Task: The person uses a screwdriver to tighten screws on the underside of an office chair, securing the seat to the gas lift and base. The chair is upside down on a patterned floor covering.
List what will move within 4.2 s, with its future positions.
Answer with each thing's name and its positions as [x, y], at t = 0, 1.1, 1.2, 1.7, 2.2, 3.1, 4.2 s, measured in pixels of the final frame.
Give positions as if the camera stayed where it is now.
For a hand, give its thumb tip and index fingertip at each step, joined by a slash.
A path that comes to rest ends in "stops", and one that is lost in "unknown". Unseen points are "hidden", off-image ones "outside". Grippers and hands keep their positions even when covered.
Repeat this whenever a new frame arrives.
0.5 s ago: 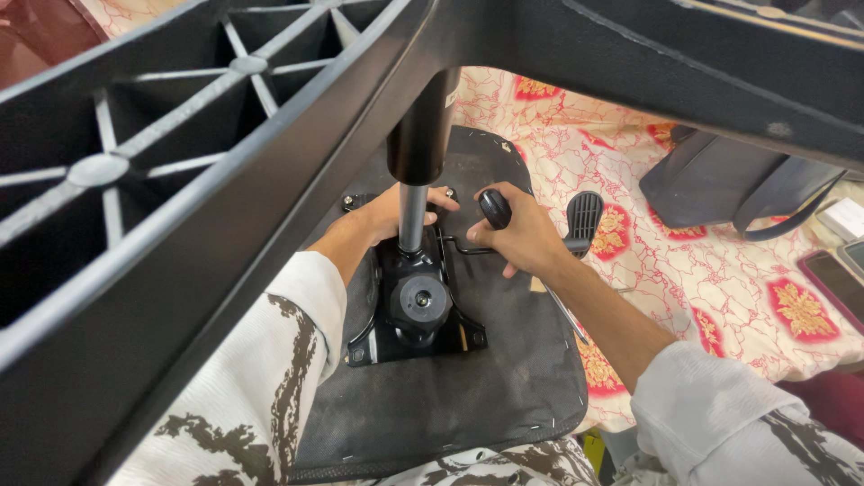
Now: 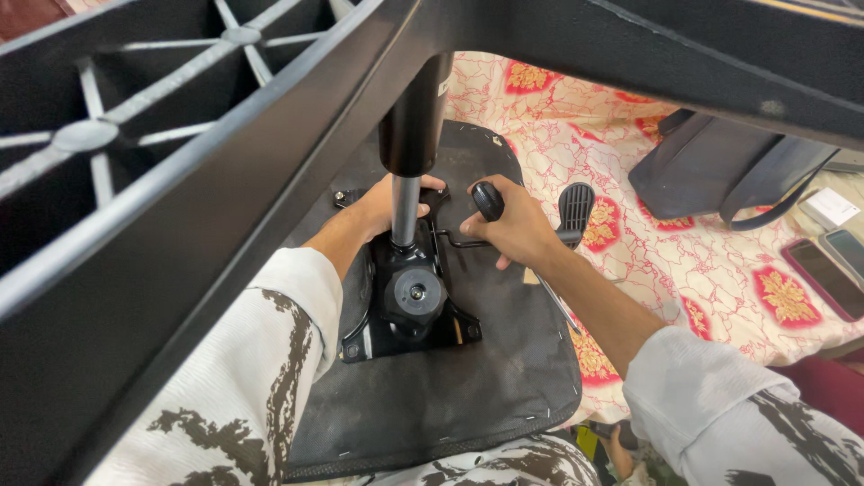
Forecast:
left hand: [424, 214]/[441, 188] [440, 193]/[439, 188] [440, 193]/[438, 188] [439, 188]/[432, 183] [434, 179]/[443, 166] [428, 176]/[432, 164] [436, 184]/[438, 180]

